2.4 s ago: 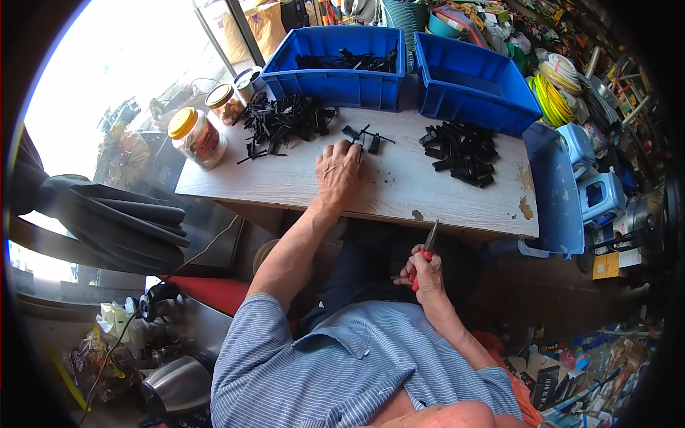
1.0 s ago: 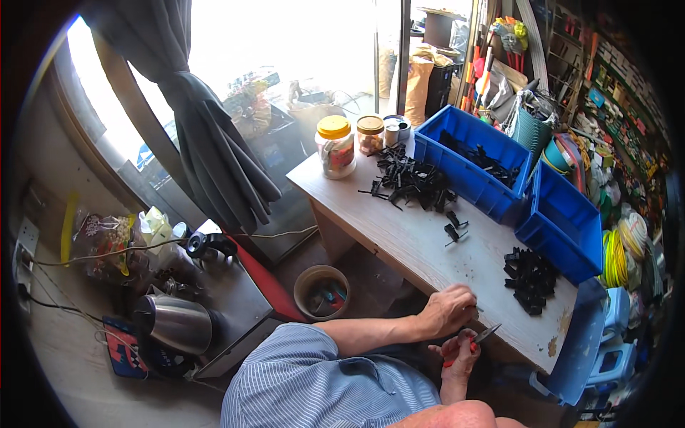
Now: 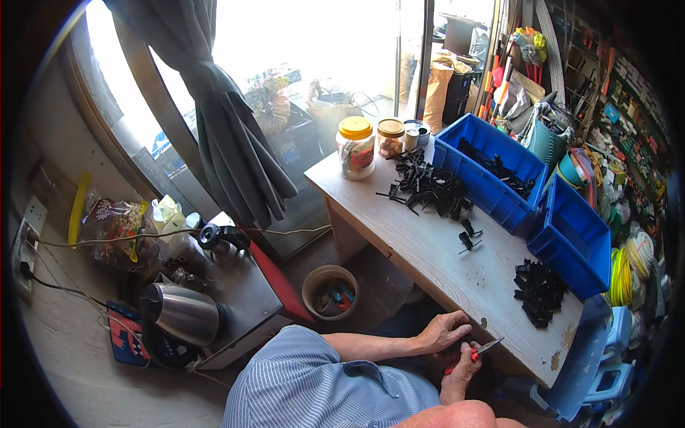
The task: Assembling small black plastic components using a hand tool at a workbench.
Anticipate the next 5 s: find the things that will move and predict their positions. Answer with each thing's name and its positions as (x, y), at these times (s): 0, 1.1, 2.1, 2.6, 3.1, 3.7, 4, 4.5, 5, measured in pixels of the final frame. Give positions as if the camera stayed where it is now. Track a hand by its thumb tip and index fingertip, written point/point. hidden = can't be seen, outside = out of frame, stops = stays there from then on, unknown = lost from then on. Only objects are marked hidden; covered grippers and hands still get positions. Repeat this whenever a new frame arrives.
red-handled scissors: (476, 352) (474, 352) (478, 350) (476, 347) (468, 340) (461, 347) stops
black plastic part: hidden hidden (455, 346) (460, 341) (480, 309) (479, 321) stops
left hand: (469, 327)/(468, 323) (465, 338)/(462, 342) (449, 353)/(465, 338) (454, 346)/(456, 337) (475, 312)/(476, 307) (475, 325)/(476, 318) (475, 325)/(473, 320) stops
right hand: (468, 345)/(470, 340) (462, 344)/(462, 344) (471, 341)/(468, 345) (470, 342)/(465, 346) (456, 334)/(453, 333) (453, 342)/(455, 336) (449, 344)/(452, 334) (445, 346)/(443, 342) (446, 344)/(443, 342)

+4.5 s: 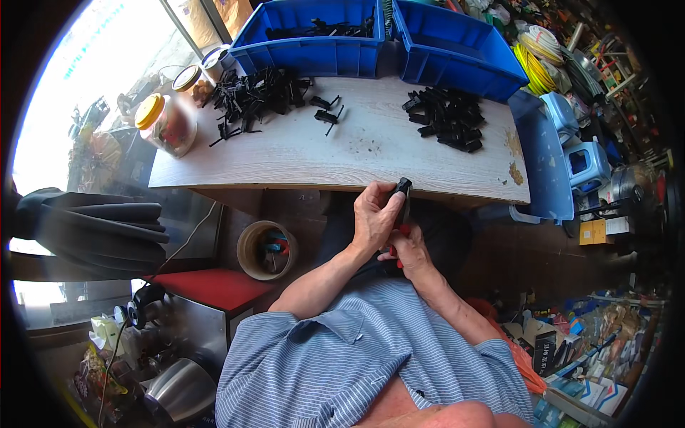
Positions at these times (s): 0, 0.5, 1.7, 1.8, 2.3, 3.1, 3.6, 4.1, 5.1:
red-handled scissors: (404, 223) (406, 222) (421, 220) (421, 220) (420, 221) (418, 213) (425, 208) stops
black plastic part: (401, 187) (403, 188) (400, 107) stops
black plastic part: (326, 117) (326, 117) hidden hidden (311, 127) (355, 173) (395, 197) hidden hidden
left hand: (400, 193)/(397, 188) (403, 196)/(398, 190) (341, 138)/(344, 126) (337, 135)/(339, 126) (301, 113)/(300, 113) (337, 157)/(340, 156) (387, 192)/(390, 188) (399, 200)/(402, 210) (392, 215)/(401, 204)
right hand: (388, 231)/(383, 226) (388, 227)/(385, 226) (406, 225)/(404, 224) (407, 224)/(404, 223) (406, 223)/(404, 225) (400, 216)/(400, 219) (406, 210)/(407, 203) (405, 213)/(405, 207) (408, 205)/(409, 206)

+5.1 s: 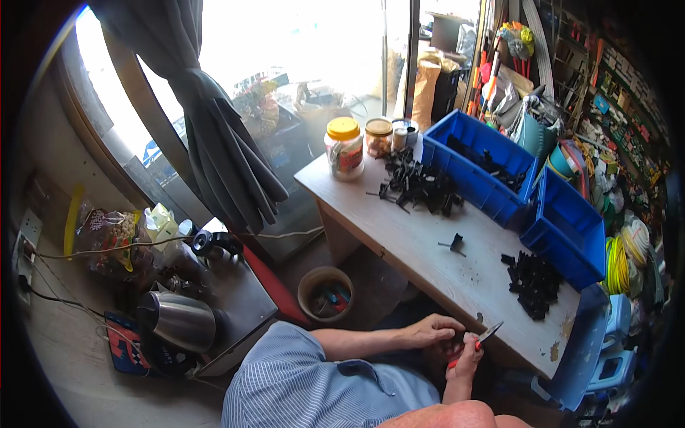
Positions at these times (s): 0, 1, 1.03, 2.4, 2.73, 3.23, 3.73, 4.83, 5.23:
red-handled scissors: (479, 341) (469, 342) (468, 343) (455, 339) (457, 342) (475, 345) stops
black plastic part: hidden (448, 339) (451, 338) (472, 313) (476, 316) (530, 271) hidden hidden hidden
left hand: (454, 332)/(464, 328) (447, 346)/(452, 336) (448, 345)/(452, 335) (468, 317)/(467, 310) (472, 322)/(471, 314) (522, 277)/(527, 261) (460, 260)/(463, 255) (465, 331)/(462, 338) (464, 333)/(462, 339)
right hand: (467, 333)/(466, 334) (460, 337)/(455, 339) (461, 337)/(455, 339) (446, 335)/(443, 331) (448, 331)/(438, 335) (465, 339)/(461, 341) stops

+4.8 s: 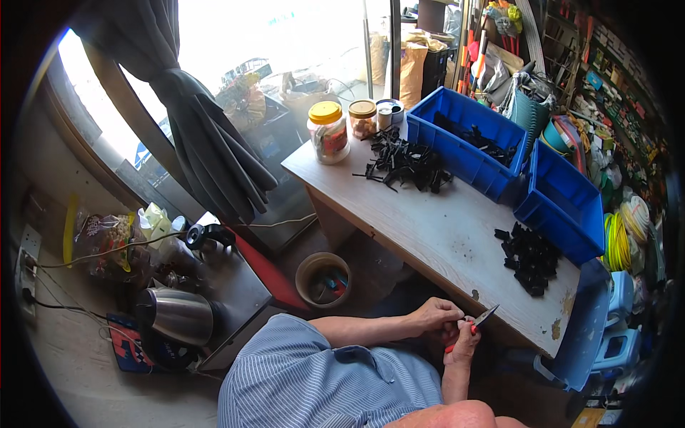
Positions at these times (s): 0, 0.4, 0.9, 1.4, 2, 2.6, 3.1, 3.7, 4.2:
red-handled scissors: (474, 324) (474, 326) (469, 328) (481, 325) (475, 322) (475, 322) (459, 318) (455, 320) (453, 322)
black plastic part: hidden hidden hidden (456, 316) (450, 318) (456, 311) (475, 284) (474, 288) (475, 291)
left hand: (462, 313)/(460, 319) (462, 314)/(460, 320) (456, 317)/(453, 321) (454, 314)/(461, 314) (442, 334)/(457, 317) (449, 316)/(453, 307) (461, 289)/(464, 285) (459, 291)/(463, 288) (462, 296)/(463, 292)
right hand: (463, 320)/(465, 319) (461, 322)/(463, 322) (453, 324)/(453, 325) (466, 319)/(466, 319) (466, 317)/(463, 319) (465, 317)/(460, 322) (447, 314)/(445, 312) (441, 318)/(441, 311) (441, 315)/(443, 310)

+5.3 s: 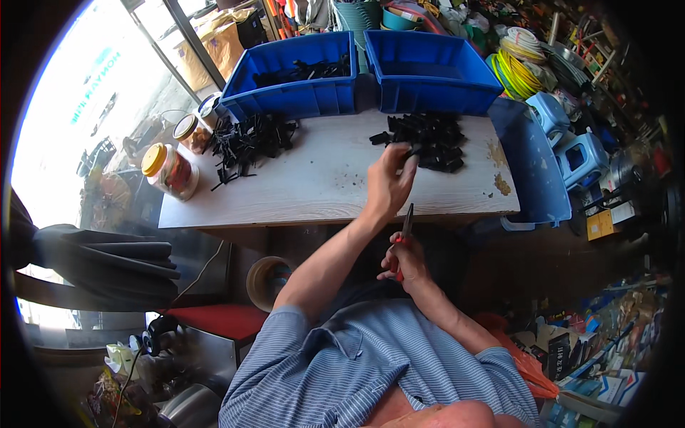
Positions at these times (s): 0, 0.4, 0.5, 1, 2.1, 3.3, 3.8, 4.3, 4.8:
red-handled scissors: (405, 235) (410, 264) (407, 264) (402, 246) (405, 244) (410, 236) stops
black plastic part: (409, 153) (470, 156) (485, 157) stops
black plastic part: hidden hidden hidden hidden (313, 151) (388, 214) hidden hidden hidden
left hand: (415, 161)/(408, 150) (433, 202)/(423, 175) (426, 209)/(420, 192) (322, 150)/(317, 136) (313, 165)/(311, 146) (384, 217)/(379, 213) (386, 225)/(384, 222) stops
right hand: (391, 241)/(391, 239) (399, 243)/(397, 241) (396, 240)/(393, 239) (392, 249)/(390, 253) (392, 250)/(391, 250) (391, 237)/(389, 238) (393, 240)/(390, 238) (392, 243)/(394, 237) (391, 242)/(397, 236)

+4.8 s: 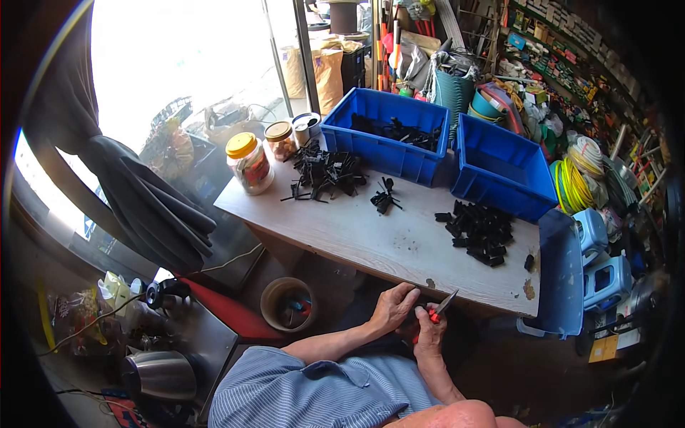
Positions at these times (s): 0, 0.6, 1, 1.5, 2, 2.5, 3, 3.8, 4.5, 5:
red-handled scissors: (436, 314) (436, 312) (439, 312) (436, 313) (442, 311) (440, 309) (439, 308) (417, 310) (420, 313) (431, 311)
black plastic part: hidden hidden hidden hidden hidden (414, 313) (417, 305) (418, 278) (424, 285) hidden
left hand: (417, 291)/(415, 290) (417, 289)/(416, 289) (421, 301)/(423, 305) (420, 304)/(421, 308) (416, 305)/(420, 307) (409, 324)/(416, 304) (412, 311)/(411, 302) (413, 284)/(413, 278) (419, 290)/(418, 284) (442, 213)/(440, 200)
right hand: (420, 309)/(425, 306) (421, 308)/(426, 305) (423, 311)/(427, 309) (419, 311)/(421, 314) (425, 307)/(426, 311) (429, 302)/(426, 306) (429, 305)/(423, 308) (403, 311)/(402, 305) (400, 310)/(400, 311) (418, 313)/(418, 310)

